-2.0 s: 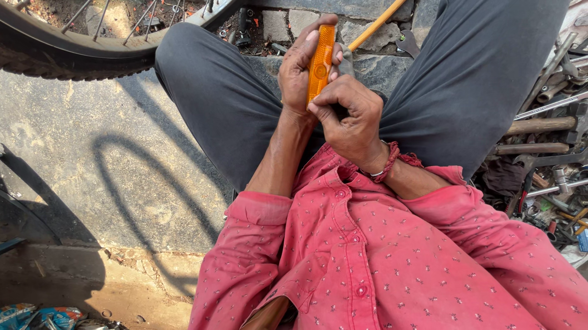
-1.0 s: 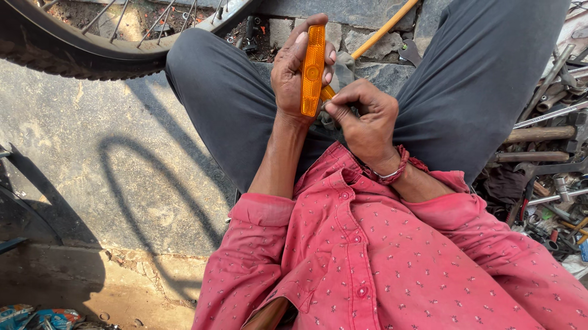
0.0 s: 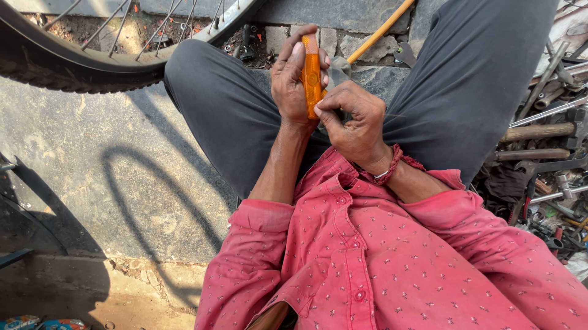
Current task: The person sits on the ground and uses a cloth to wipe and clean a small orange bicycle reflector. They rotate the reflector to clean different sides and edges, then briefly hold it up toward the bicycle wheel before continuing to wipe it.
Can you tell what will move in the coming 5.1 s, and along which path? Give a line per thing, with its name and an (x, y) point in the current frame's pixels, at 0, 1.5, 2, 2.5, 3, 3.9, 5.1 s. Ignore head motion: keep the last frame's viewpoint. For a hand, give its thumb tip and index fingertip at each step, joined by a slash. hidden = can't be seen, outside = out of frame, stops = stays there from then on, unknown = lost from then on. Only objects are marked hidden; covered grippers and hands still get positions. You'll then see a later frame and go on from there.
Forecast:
orange bicycle reflector: (312, 78) (292, 309) (299, 292) (294, 277) (302, 226) (335, 123) (345, 93)
grey cloth: (338, 76) hidden (330, 286) (322, 275) (323, 255) (346, 150) (354, 125)
left hand: (294, 46)/(312, 27) (276, 293)/(280, 279) (274, 277)/(279, 262) (278, 265)/(280, 253) (289, 213)/(294, 203) (328, 99)/(336, 87) (339, 65)/(350, 54)

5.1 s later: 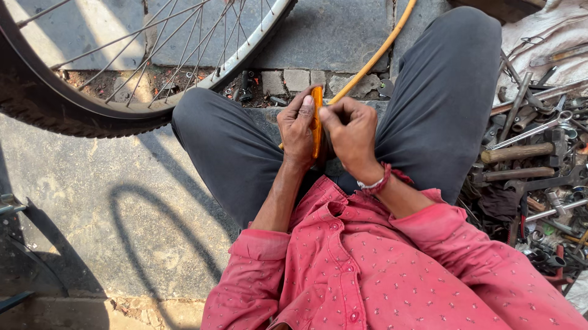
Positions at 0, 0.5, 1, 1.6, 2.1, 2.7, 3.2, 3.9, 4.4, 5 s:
orange bicycle reflector: (317, 122) (306, 111) (325, 119) (295, 103) (324, 114) (308, 106) (312, 108) (314, 113) (316, 118) (293, 110)
grey cloth: (325, 149) (320, 151) (338, 135) (322, 114) (329, 139) (336, 106) (331, 121) (326, 124) (325, 129) (326, 106)
left hand: (310, 98)/(320, 89) (298, 87)/(307, 79) (316, 94)/(323, 84) (282, 81)/(296, 68) (318, 88)/(330, 79) (297, 80)/(313, 69) (301, 77)/(312, 64) (302, 81)/(318, 82) (303, 85)/(319, 87) (276, 85)/(290, 87)
right hand: (322, 109)/(324, 117) (316, 115)/(321, 122) (329, 82)/(333, 92) (307, 139)/(313, 142) (327, 112)/(331, 118) (345, 89)/(347, 93) (326, 105)/(329, 109) (317, 94)/(323, 102) (316, 98)/(323, 104) (302, 127)/(309, 131)

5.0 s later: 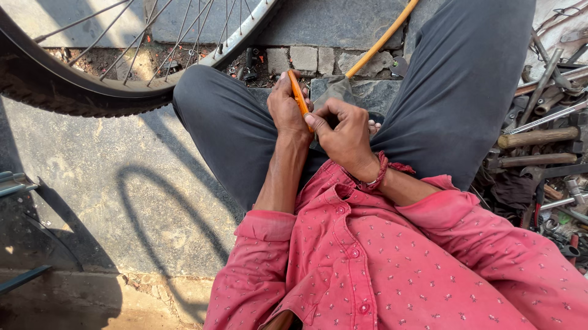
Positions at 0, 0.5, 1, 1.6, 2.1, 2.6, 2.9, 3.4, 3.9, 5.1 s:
orange bicycle reflector: (300, 99) (295, 99) (305, 101) (306, 92) (341, 95) (349, 97) (341, 97) (343, 94) (352, 96) (317, 97)
grey cloth: (334, 94) (337, 99) (336, 97) (332, 99) (362, 97) (359, 117) (354, 120) (347, 121) (357, 117) (340, 95)
left hand: (283, 73)/(298, 75) (281, 76)/(291, 77) (289, 80)/(300, 80) (290, 62)/(307, 59) (360, 105)/(358, 70) (355, 107)/(357, 77) (351, 106)/(353, 76) (354, 103)/(353, 81) (355, 108)/(359, 81) (299, 70)/(316, 60)
right hand: (309, 117)/(317, 121) (311, 124)/(320, 125) (315, 112)/(325, 116) (324, 110)/(330, 115) (372, 78)/(377, 84) (358, 79)/(361, 84) (353, 82)/(356, 86) (350, 85)/(352, 89) (363, 73)/(365, 81) (345, 93)/(346, 86)

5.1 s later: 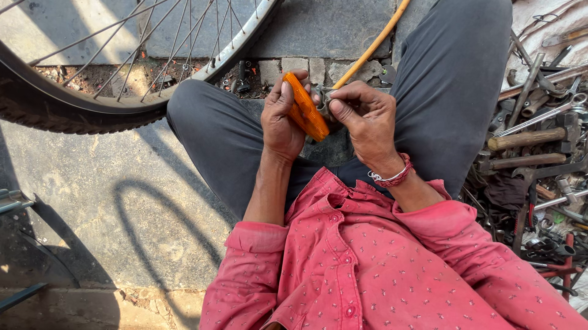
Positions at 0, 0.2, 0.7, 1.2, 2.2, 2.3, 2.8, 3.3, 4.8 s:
orange bicycle reflector: (306, 107) (306, 113) (330, 121) (279, 114) (307, 133) (298, 132) (329, 234) (327, 246) (279, 85)
grey cloth: (327, 105) (323, 109) (342, 99) (324, 131) (330, 152) (325, 153) (343, 241) (333, 225) (312, 97)
left hand: (287, 83)/(303, 72) (296, 84)/(312, 71) (323, 91)/(336, 82) (252, 86)/(266, 76) (291, 111)/(305, 98) (283, 107)/(299, 94) (319, 209)/(327, 207) (309, 215)/(320, 209) (261, 61)/(274, 48)
right hand: (332, 103)/(333, 96) (325, 107)/(328, 101) (342, 73)/(346, 73) (315, 129)/(310, 132) (321, 150)/(317, 152) (325, 143)/(325, 139) (329, 239)/(332, 233) (322, 215)/(325, 215) (283, 114)/(286, 109)

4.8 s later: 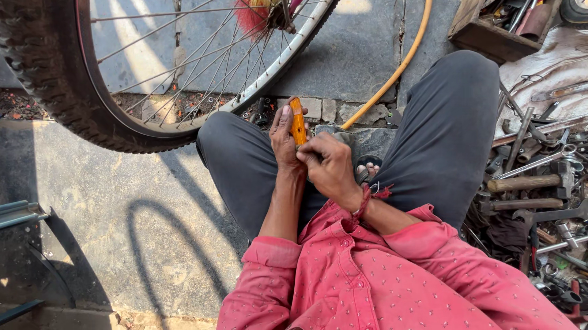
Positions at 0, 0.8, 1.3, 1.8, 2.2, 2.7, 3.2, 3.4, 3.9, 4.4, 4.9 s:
orange bicycle reflector: (299, 126) (301, 129) (316, 138) (317, 138) (318, 138) (323, 137) (313, 134) (315, 139) (321, 138) (315, 133) (304, 128)
grey cloth: (326, 138) (322, 156) (329, 119) (330, 125) (332, 127) (332, 128) (332, 136) (333, 137) (333, 137) (331, 131) (328, 145)
left hand: (286, 108)/(297, 98) (288, 106)/(298, 95) (308, 112)/(317, 106) (309, 118)/(318, 107) (312, 118)/(320, 107) (313, 117)/(323, 107) (301, 113)/(314, 104) (305, 115)/(316, 107) (311, 116)/(321, 108) (301, 113)/(312, 104) (293, 113)/(304, 104)
right hand: (303, 149)/(305, 145) (321, 140)/(322, 137) (317, 112)/(322, 105) (321, 116)/(330, 93) (322, 115)/(327, 97) (335, 95)/(334, 97) (315, 121)/(318, 108) (319, 124)/(320, 119) (324, 123)/(325, 119) (321, 123)/(325, 118) (310, 142)/(315, 137)

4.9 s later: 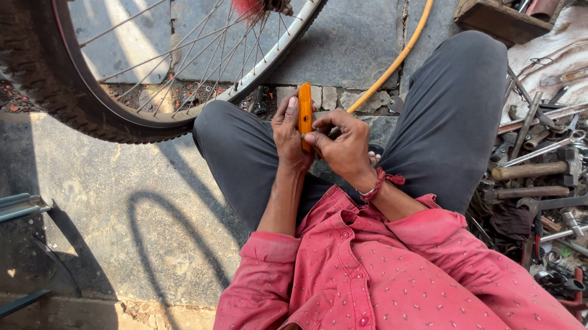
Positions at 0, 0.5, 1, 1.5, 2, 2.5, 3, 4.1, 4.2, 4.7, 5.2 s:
orange bicycle reflector: (305, 118) (310, 124) (303, 120) (313, 128) (320, 132) (294, 122) (326, 129) (326, 128) (325, 126) (326, 132) (323, 138)
grey cloth: (329, 136) (328, 134) (321, 145) (325, 140) (330, 134) (320, 136) (352, 121) (348, 119) (346, 119) (345, 123) (339, 133)
left hand: (293, 102)/(304, 92) (300, 104)/(309, 95) (287, 96)/(303, 92) (302, 104)/(314, 100) (313, 107)/(322, 104) (277, 100)/(289, 101) (336, 127)/(331, 102) (327, 106)/(330, 91) (314, 102)/(328, 90) (324, 107)/(334, 98) (319, 112)/(329, 104)
right hand: (311, 133)/(316, 127) (311, 124)/(314, 123) (314, 133)/(314, 131) (316, 109)/(319, 112) (322, 101)/(326, 103) (307, 149)/(310, 150) (356, 101)/(359, 98) (359, 91)/(361, 90) (351, 96)/(355, 92) (342, 95)/(347, 90) (331, 113)/(336, 117)

